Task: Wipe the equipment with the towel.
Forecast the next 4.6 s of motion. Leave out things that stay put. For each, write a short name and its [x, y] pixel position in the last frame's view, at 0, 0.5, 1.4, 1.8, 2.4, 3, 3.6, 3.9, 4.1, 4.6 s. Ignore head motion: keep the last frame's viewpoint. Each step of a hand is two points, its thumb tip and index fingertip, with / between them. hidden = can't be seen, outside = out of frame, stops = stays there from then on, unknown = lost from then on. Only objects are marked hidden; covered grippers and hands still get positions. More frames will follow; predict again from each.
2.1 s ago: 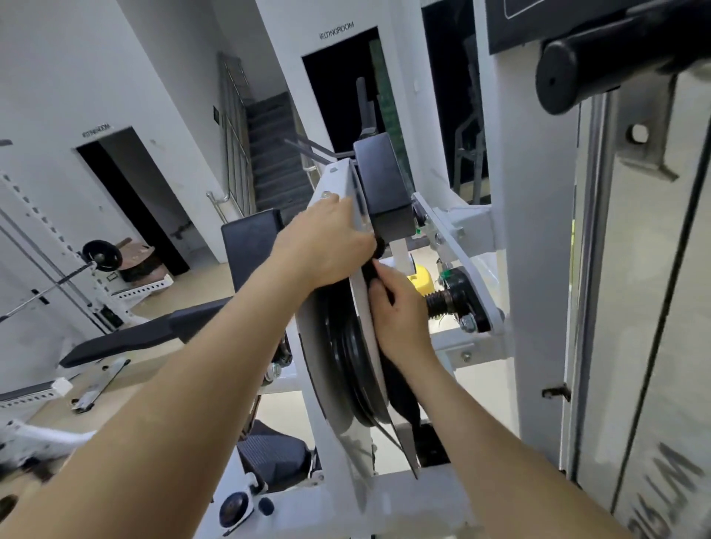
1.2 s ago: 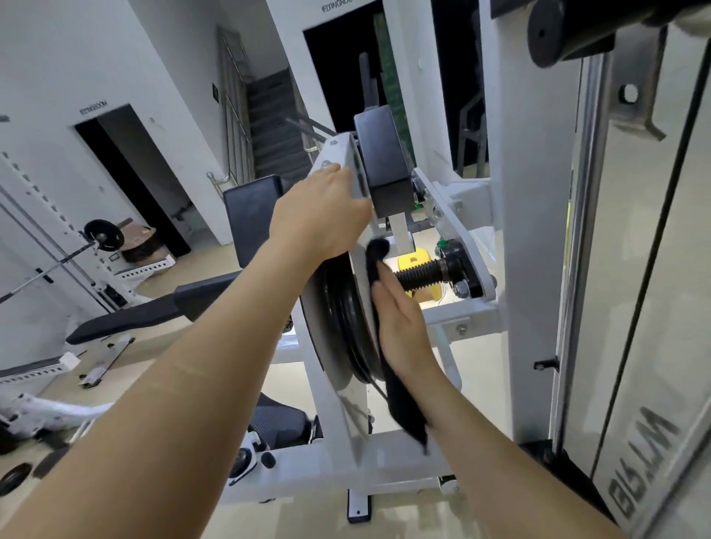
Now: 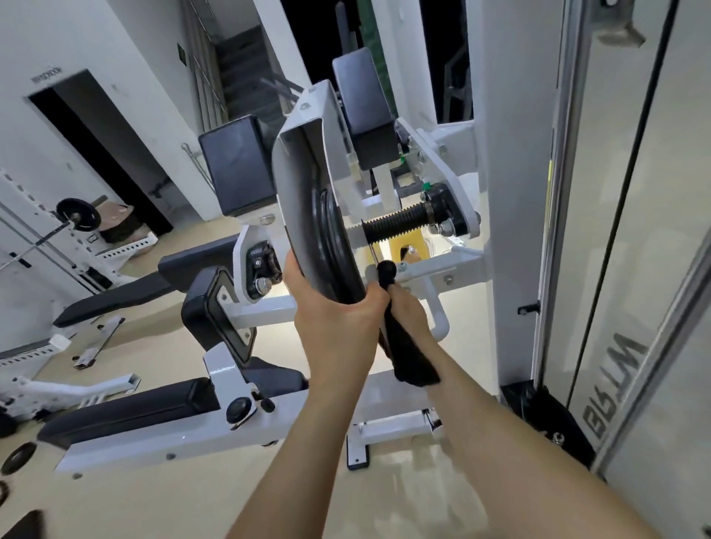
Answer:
black towel: [404, 347] [389, 300] [385, 362] [392, 389] [435, 435] [460, 358] [469, 344] [436, 341] [433, 322] [437, 319]
left hand: [375, 281]/[310, 242] [374, 278]/[312, 245] [373, 294]/[315, 251] [357, 340]/[323, 283] [407, 449]/[416, 403] [449, 402]/[441, 359] [448, 389]/[447, 382] [446, 384]/[445, 374] [446, 387]/[449, 374] [465, 401]/[457, 414]
right hand: [384, 281]/[370, 292] [362, 210]/[356, 188] [384, 274]/[356, 284] [404, 332]/[385, 345] [441, 372]/[426, 369] [468, 328]/[468, 320] [471, 303]/[464, 293] [426, 313]/[420, 308] [414, 296]/[415, 294] [423, 294]/[423, 294]

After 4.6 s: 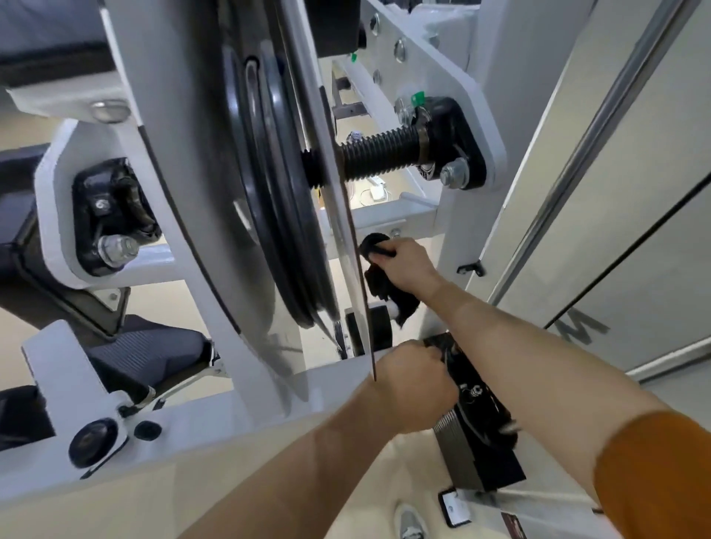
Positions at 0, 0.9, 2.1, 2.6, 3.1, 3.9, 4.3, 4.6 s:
black towel: [386, 283] [378, 276] [404, 303] [410, 332] [321, 385] [403, 359] [412, 365] [425, 367]
left hand: [426, 392]/[420, 412] [424, 394]/[423, 401] [415, 383]/[429, 371] [372, 434]/[399, 402] [239, 480]/[260, 441] [326, 461]/[346, 426] [337, 467]/[370, 408] [407, 453]/[422, 388]
right hand: [372, 253]/[370, 251] [378, 293]/[364, 289] [393, 283]/[386, 297] [403, 368]/[414, 382] [310, 442]/[297, 416] [405, 405]/[403, 349] [413, 386]/[404, 362] [420, 370]/[404, 373]

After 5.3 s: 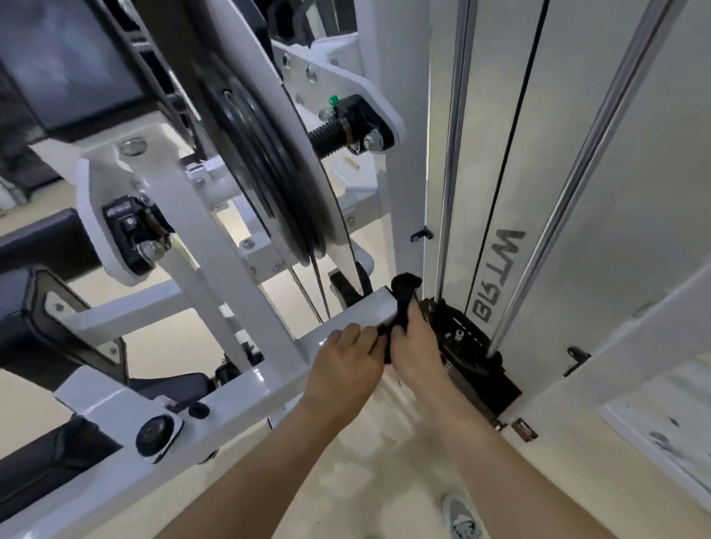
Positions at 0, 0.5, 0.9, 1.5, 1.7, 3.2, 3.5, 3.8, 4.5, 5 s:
black towel: [401, 302] [381, 317] [344, 356] [462, 381] [582, 407] outside outside outside hidden hidden
left hand: [355, 357]/[371, 350] [309, 416]/[327, 357] [279, 412]/[300, 366] [423, 393]/[423, 383] [526, 404]/[526, 396] outside outside outside unknown
right hand: [397, 328]/[394, 291] [363, 340]/[396, 309] [358, 366]/[362, 339] [486, 371]/[499, 359] [616, 400]/[636, 408] outside outside unknown

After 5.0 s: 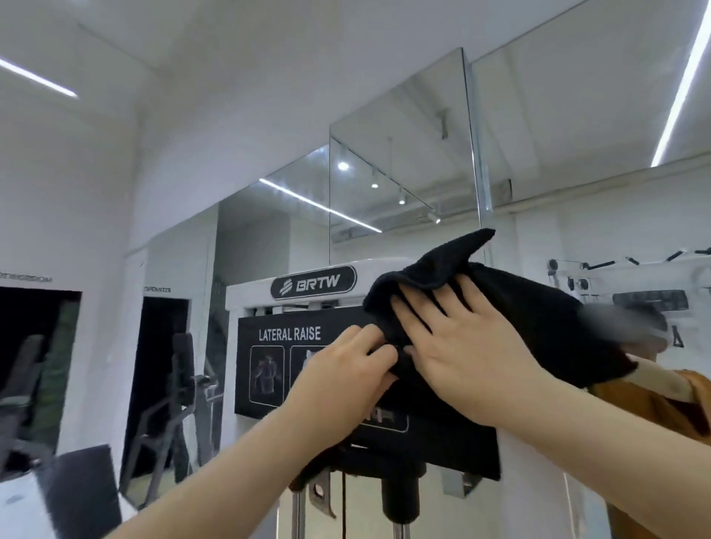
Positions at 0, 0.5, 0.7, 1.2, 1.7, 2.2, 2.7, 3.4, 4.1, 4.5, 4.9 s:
black towel: [478, 322] [320, 319] [321, 328] [324, 321] [459, 383] outside outside outside outside outside outside
left hand: [386, 375]/[379, 371] [281, 313]/[274, 270] [307, 300]/[312, 259] [330, 259]/[331, 281] [485, 321]/[494, 284] outside outside outside outside outside outside
right hand: [404, 339]/[396, 288] [286, 299]/[267, 268] [301, 290]/[308, 266] [302, 301]/[332, 279] [454, 349]/[460, 310] outside outside outside outside outside outside

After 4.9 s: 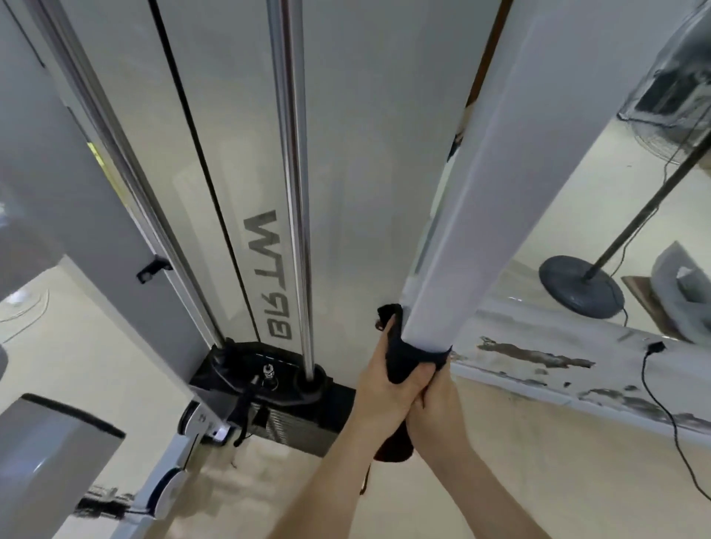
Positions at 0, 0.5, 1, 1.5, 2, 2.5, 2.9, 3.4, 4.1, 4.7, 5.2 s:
black towel: [408, 367] [390, 392] [377, 439] [361, 457] [369, 472] [367, 475] [364, 470] [341, 492] [320, 463] [330, 460] [309, 462]
left hand: [433, 363]/[401, 315] [389, 403]/[392, 384] [376, 433]/[374, 418] [357, 458]/[355, 451] [359, 457]/[364, 453] [362, 474]/[365, 459] [351, 496]/[364, 467] [327, 509]/[334, 478] [319, 466]/[321, 454] [325, 470]/[330, 453] [296, 483]/[301, 455]
right hand: [407, 368]/[415, 337] [386, 405]/[400, 370] [384, 449]/[388, 440] [364, 469]/[372, 461] [371, 456]/[373, 452] [368, 467]/[368, 465] [365, 485]/[363, 463] [345, 474]/[344, 477] [322, 470]/[320, 458] [324, 479]/[326, 468] [327, 457]/[328, 458]

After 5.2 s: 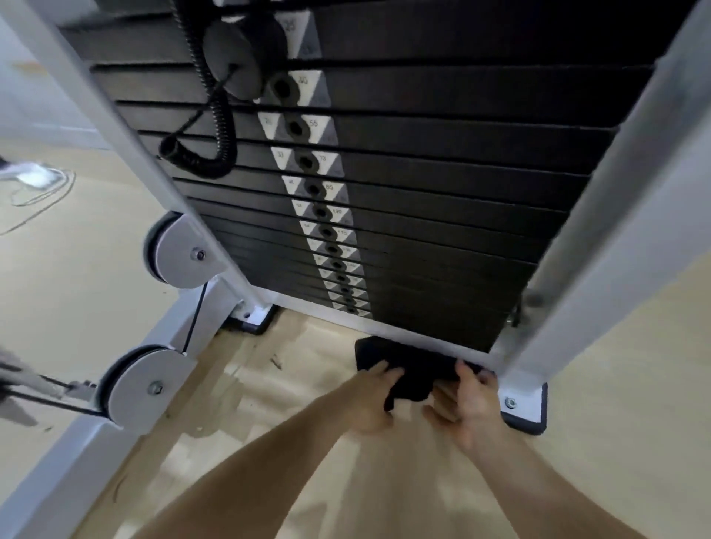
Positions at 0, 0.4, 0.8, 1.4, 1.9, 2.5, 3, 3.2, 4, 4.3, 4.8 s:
black towel: [411, 367] [377, 371] [401, 362] [275, 303] [276, 300] [241, 296] [231, 317] [240, 312] [243, 306] [263, 318] [268, 310]
left hand: [389, 402]/[395, 355] [364, 401]/[349, 347] [388, 355]/[386, 343] [265, 293]/[263, 290] [261, 300]/[263, 298] [236, 306]/[244, 297] [244, 350]/[249, 339] [244, 344]/[237, 317] [244, 324]/[239, 297] [253, 316]/[254, 306] [264, 306]/[268, 298]
right hand: [449, 359]/[450, 364] [408, 370]/[421, 344] [402, 372]/[404, 365] [292, 323]/[297, 308] [308, 315]/[312, 312] [234, 325]/[223, 299] [244, 323]/[244, 310] [261, 323]/[258, 315] [248, 330]/[242, 302] [276, 318]/[264, 301] [272, 331]/[267, 302]

